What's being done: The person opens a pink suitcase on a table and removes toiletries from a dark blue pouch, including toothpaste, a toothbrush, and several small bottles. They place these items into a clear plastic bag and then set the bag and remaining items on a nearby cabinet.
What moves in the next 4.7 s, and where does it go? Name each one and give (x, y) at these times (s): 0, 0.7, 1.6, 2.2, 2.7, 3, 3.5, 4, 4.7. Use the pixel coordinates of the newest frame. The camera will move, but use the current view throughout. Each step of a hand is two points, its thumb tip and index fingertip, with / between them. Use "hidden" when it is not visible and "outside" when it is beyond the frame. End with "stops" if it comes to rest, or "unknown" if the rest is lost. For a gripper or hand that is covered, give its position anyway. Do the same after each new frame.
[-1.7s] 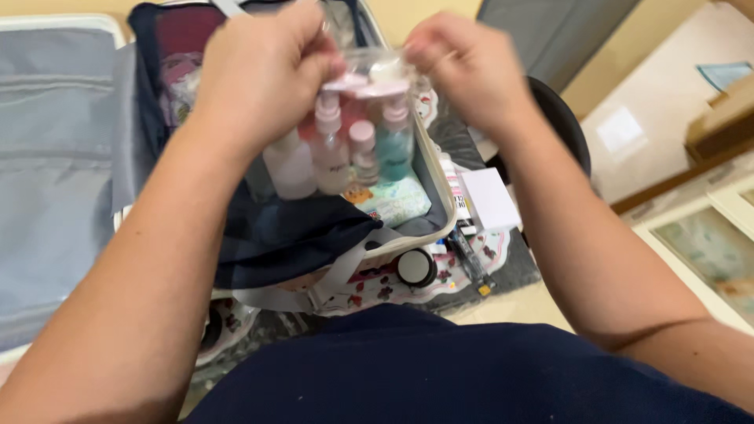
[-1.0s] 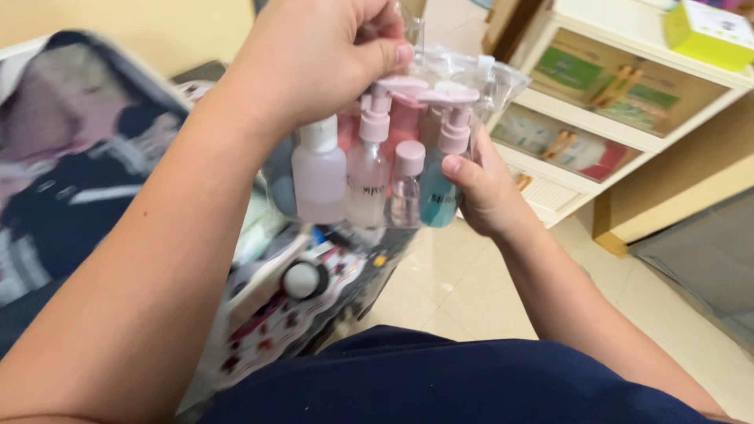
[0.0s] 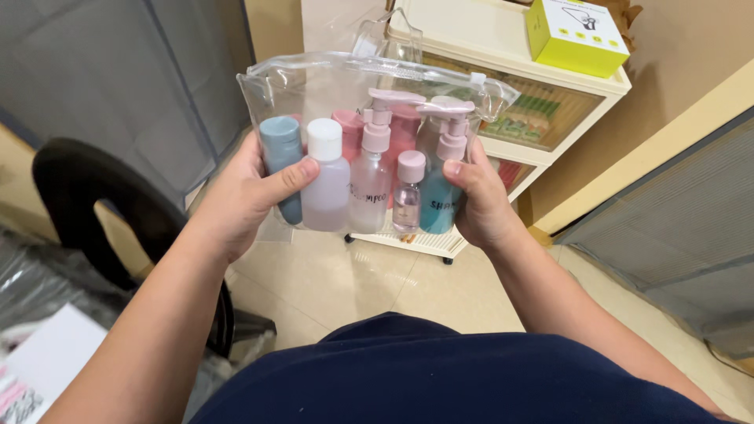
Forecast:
clear plastic bag of travel bottles: (368, 151) outside outside outside outside stops
packaged blue toothbrush: (277, 281) (277, 281) (277, 281) (277, 281) (277, 281) (277, 281) (277, 281) (277, 281) (72, 201)
left hand: (311, 165)/(296, 123) outside outside outside outside (170, 101)/(172, 101) (25, 282)/(28, 274) (28, 276)/outside outside
right hand: (451, 166)/(438, 116) outside outside outside outside (253, 31)/(227, 12) (49, 153)/(37, 143) (36, 183)/(48, 165) outside

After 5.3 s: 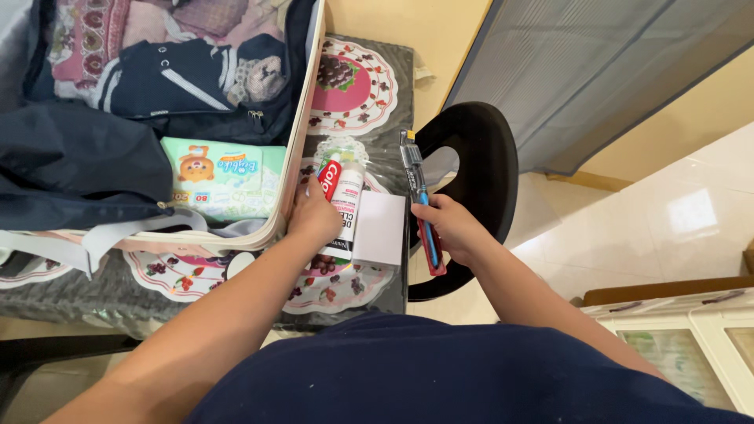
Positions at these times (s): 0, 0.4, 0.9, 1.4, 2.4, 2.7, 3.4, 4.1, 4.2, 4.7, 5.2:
Colgate toothpaste tube: (324, 191) (339, 201) (358, 205) (367, 217) (382, 250) (489, 307) outside outside outside outside outside
packaged blue toothbrush: (422, 206) (422, 211) (422, 209) (419, 206) (458, 242) (564, 307) outside outside outside outside outside
white Neutrogena cleanser tube: (345, 210) (362, 209) (374, 212) (379, 215) (396, 225) (535, 303) outside outside outside outside outside
small white box: (379, 227) (379, 227) (401, 226) (403, 230) (428, 264) (577, 339) outside outside outside outside outside
left hand: (330, 210)/(307, 174) (348, 221)/(318, 172) (377, 191)/(363, 174) (380, 210)/(370, 186) (392, 244)/(411, 231) (510, 311)/(526, 304) outside outside outside outside outside
right hand: (414, 209)/(415, 207) (410, 213)/(415, 203) (405, 215)/(407, 206) (399, 214)/(405, 192) (431, 241)/(450, 208) (519, 304)/(565, 263) outside outside outside outside outside

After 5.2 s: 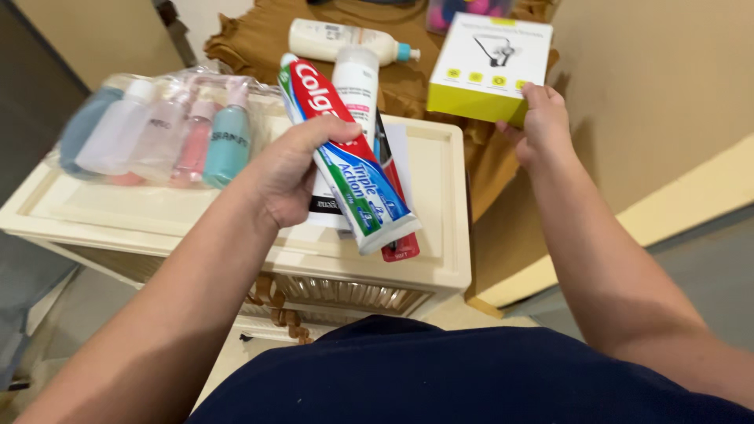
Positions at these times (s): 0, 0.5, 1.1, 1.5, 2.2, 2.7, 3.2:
Colgate toothpaste tube: (345, 155) (351, 157) (386, 155) (377, 155) (385, 180) (358, 186) (309, 183)
packaged blue toothbrush: (389, 171) (388, 165) (427, 174) (459, 170) (448, 185) (424, 186) (408, 174)
white Neutrogena cleanser tube: (355, 112) (358, 116) (397, 115) (395, 133) (403, 157) (379, 162) (352, 166)
small white box: (394, 153) (394, 159) (432, 157) (448, 183) (437, 198) (412, 198) (389, 191)
white and lime-green phone bracket box: (490, 68) (480, 63) (507, 90) stops
left hand: (351, 125)/(363, 129) (358, 129)/(367, 137) (392, 128)/(401, 131) (395, 141)/(397, 142) (406, 176)/(407, 170) (375, 176)/(375, 160) (309, 166)/(275, 118)
right hand: (528, 85)/(526, 82) (512, 73)/(510, 82) (423, 148)/(424, 129) (468, 158)/(466, 138) (460, 176)/(477, 148) (439, 183)/(447, 152) (387, 167)/(400, 140)

